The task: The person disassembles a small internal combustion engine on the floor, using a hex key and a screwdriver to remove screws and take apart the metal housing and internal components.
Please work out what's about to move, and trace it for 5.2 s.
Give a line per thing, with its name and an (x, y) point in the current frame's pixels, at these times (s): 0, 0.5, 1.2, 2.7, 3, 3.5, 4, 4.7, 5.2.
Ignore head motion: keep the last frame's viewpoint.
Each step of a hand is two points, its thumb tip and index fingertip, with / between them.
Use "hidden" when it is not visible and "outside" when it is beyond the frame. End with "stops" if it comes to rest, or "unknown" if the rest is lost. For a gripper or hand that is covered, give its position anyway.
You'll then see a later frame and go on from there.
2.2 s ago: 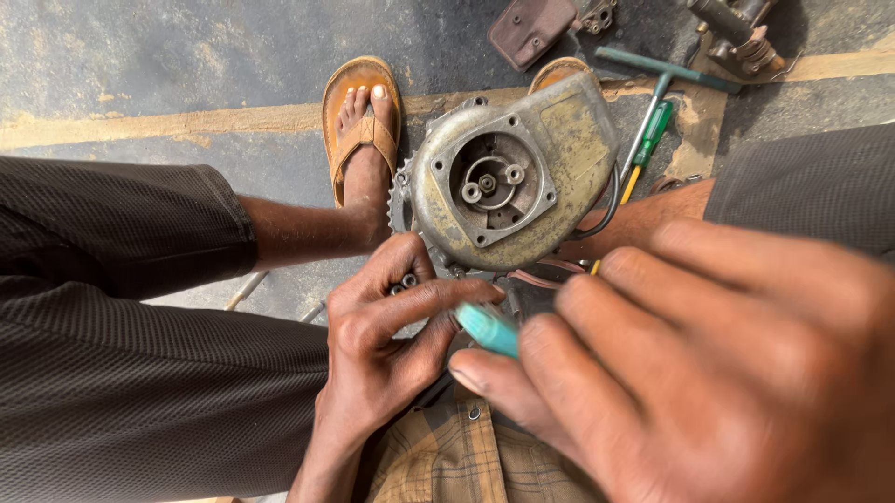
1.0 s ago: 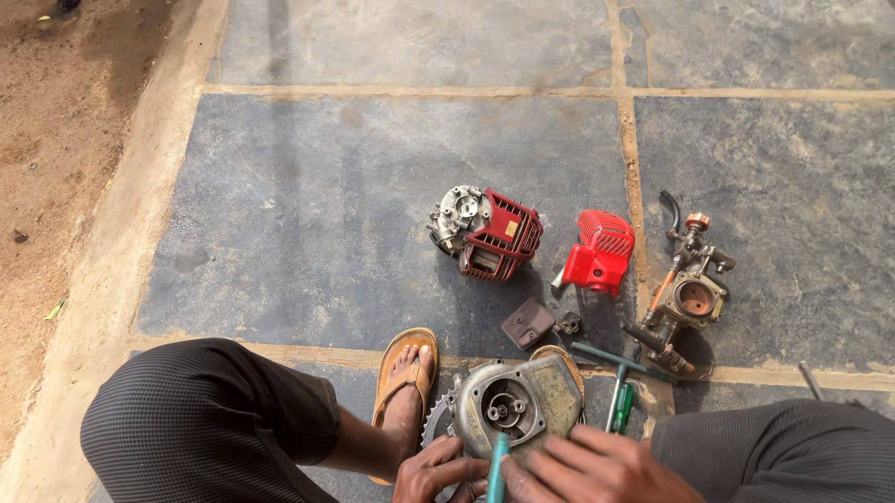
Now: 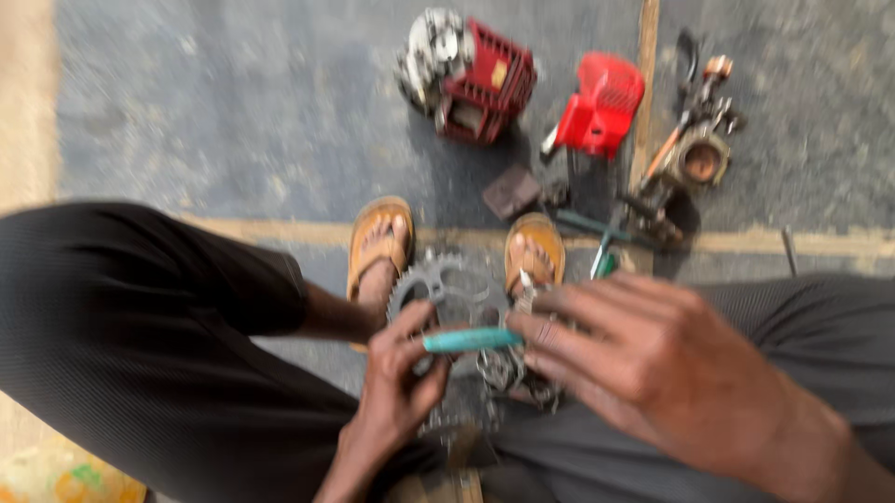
teal T-handle hex key: (466, 341) (397, 287) (352, 285) (299, 304) (283, 287) (323, 228) (326, 222) (359, 241) (366, 234)
small engine with gray metal housing: (529, 349) (520, 319) (524, 316) (472, 300) (463, 292) (459, 276) (454, 271) (473, 280) (480, 283)
left hand: (445, 360)/(459, 332) (432, 310)/(429, 301) (397, 306)/(393, 301) (375, 296)/(369, 283) (374, 284)/(374, 286) (370, 264)/(385, 274) (361, 252)/(379, 264) (377, 272)/(390, 281) (387, 265)/(401, 279)
right hand: (546, 386)/(522, 334) (682, 264)/(702, 215) (580, 324)/(530, 249) (485, 294)/(513, 274) (470, 281)/(518, 272) (470, 241)/(497, 265) (470, 239)/(484, 264) (478, 237)/(500, 256) (465, 240)/(502, 223)

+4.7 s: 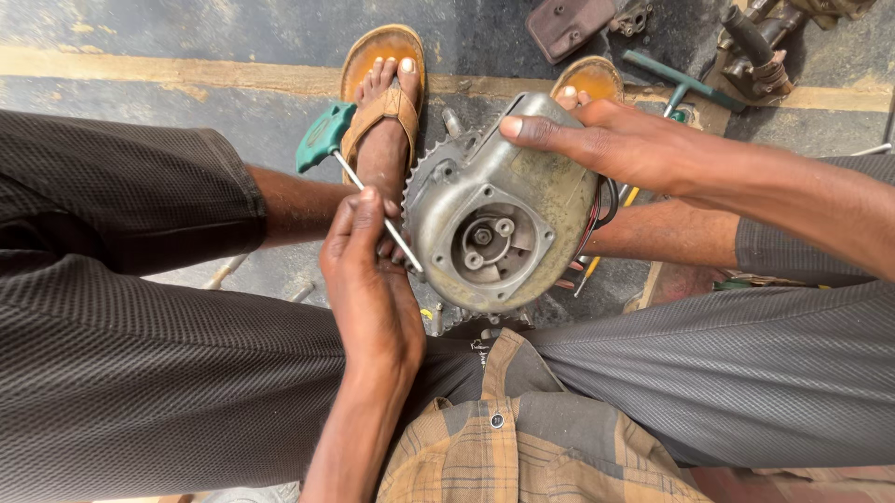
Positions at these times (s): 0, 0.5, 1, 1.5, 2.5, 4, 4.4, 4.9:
teal T-handle hex key: (334, 149) (345, 139) (382, 147) (380, 145) (408, 176) (444, 109) (439, 93) (377, 163)
small engine with gray metal housing: (503, 207) (516, 211) (513, 218) (501, 212) (471, 203) (508, 246) (529, 231) (505, 258)
left hand: (365, 197)/(386, 210) (380, 189)/(403, 208) (414, 183)/(436, 197) (410, 184)/(428, 200) (422, 222)/(442, 251) (462, 192)/(451, 212) (452, 166)/(447, 184) (409, 211)/(396, 237)
right hand: (518, 145)/(534, 163) (496, 147)/(543, 116) (514, 194)/(559, 114) (518, 166)/(543, 124) (495, 169)/(526, 144) (566, 155)/(526, 164) (583, 240)/(578, 193) (556, 315)/(570, 276)

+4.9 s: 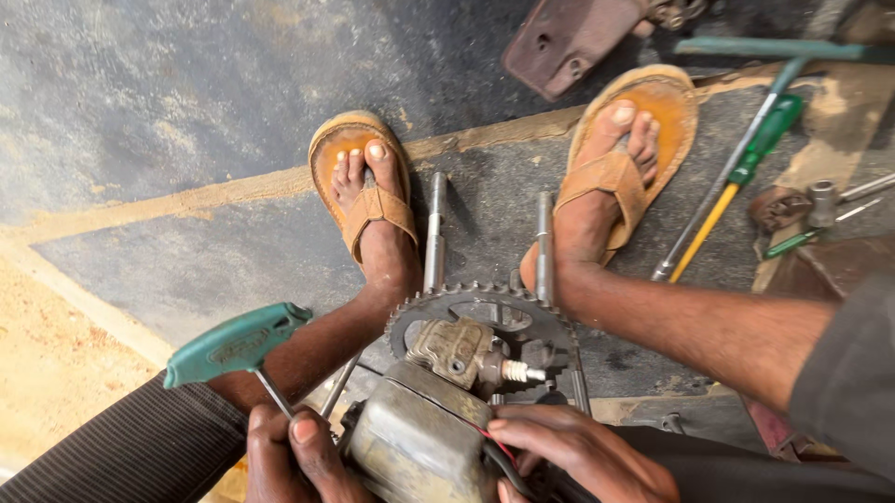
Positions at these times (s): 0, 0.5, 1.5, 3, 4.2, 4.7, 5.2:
teal T-handle hex key: (252, 362) (288, 355) (310, 371) outside outside outside outside
small engine with gray metal housing: (431, 416) (441, 417) (417, 397) (387, 466) (372, 456) stops
left hand: (296, 414)/(306, 426) (316, 415)/(318, 437) (332, 431)/(331, 437) (399, 433)/(348, 419) (381, 428)/(324, 415) (383, 426)/(325, 419) (381, 423)/(318, 412)
right hand: (505, 478)/(510, 432) (509, 476)/(508, 431) (501, 418)/(493, 370) outside outside outside outside

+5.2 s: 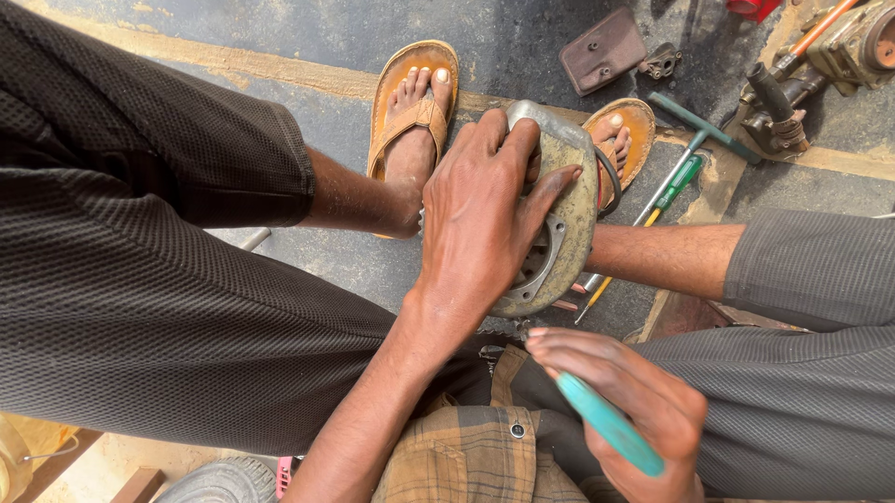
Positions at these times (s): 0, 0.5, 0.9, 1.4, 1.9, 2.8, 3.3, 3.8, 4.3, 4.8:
teal T-handle hex key: (598, 412) (651, 373) (637, 401) (623, 401) (631, 403) (608, 396) (645, 368) (626, 349) (567, 382) (595, 387)
left hand: (573, 172)/(527, 150) (575, 169)/(534, 146) (574, 166)/(530, 151) (570, 164)/(526, 149) (566, 154)/(522, 142) (565, 154)/(525, 144) stops
right hand: (562, 369)/(553, 349) (554, 346)/(565, 338) (536, 339)/(557, 342) (530, 338)/(556, 341) (545, 343)/(543, 328) (532, 325)/(556, 330) (530, 367)/(603, 287) (695, 410)/(670, 326) (626, 436)/(608, 401) (593, 438)/(588, 393)

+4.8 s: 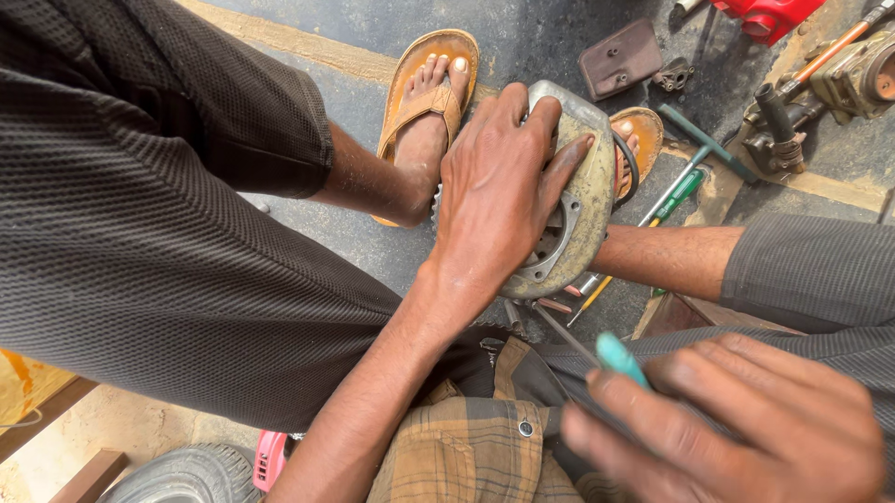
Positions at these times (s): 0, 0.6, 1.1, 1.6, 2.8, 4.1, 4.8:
teal T-handle hex key: (615, 366) (607, 361) (629, 360) (602, 380) (631, 366) (603, 404) (605, 359)
right hand: (609, 419)/(612, 369) (636, 420)/(638, 333) (640, 417)/(621, 313) (623, 402)/(633, 357) (623, 401)/(616, 342) (621, 459)/(609, 362) (619, 410)/(616, 341)

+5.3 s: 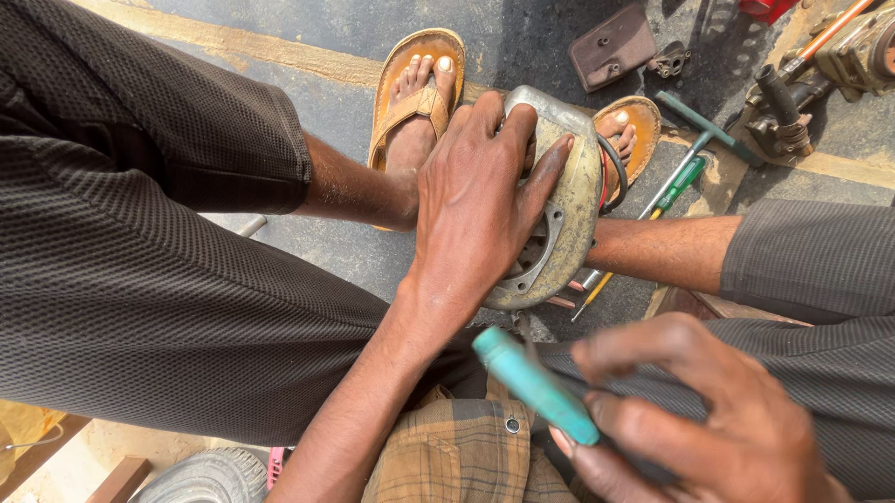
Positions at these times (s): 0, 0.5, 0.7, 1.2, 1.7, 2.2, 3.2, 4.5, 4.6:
teal T-handle hex key: (534, 384) (581, 418) (591, 379) (580, 433) (576, 387) (584, 365) (577, 166) (588, 144) (587, 145)
small engine with gray metal housing: (533, 198) (529, 200) (529, 197) (530, 198) (529, 198) (529, 204) (493, 201) (516, 190) (516, 192)
left hand: (566, 146)/(526, 136) (564, 146)/(525, 136) (562, 144)/(523, 137) (579, 169)/(519, 147) (576, 160)/(518, 135) (577, 163)/(518, 134) (386, 139)/(379, 142) (477, 249)/(490, 203) (465, 286)/(498, 212)
right hand: (567, 435)/(583, 409) (571, 474)/(632, 429) (579, 460)/(630, 402) (571, 479)/(571, 389) (595, 446)/(574, 335) (571, 363)/(570, 320) (536, 191)/(540, 184) (550, 183)/(550, 164) (550, 180)/(551, 165)

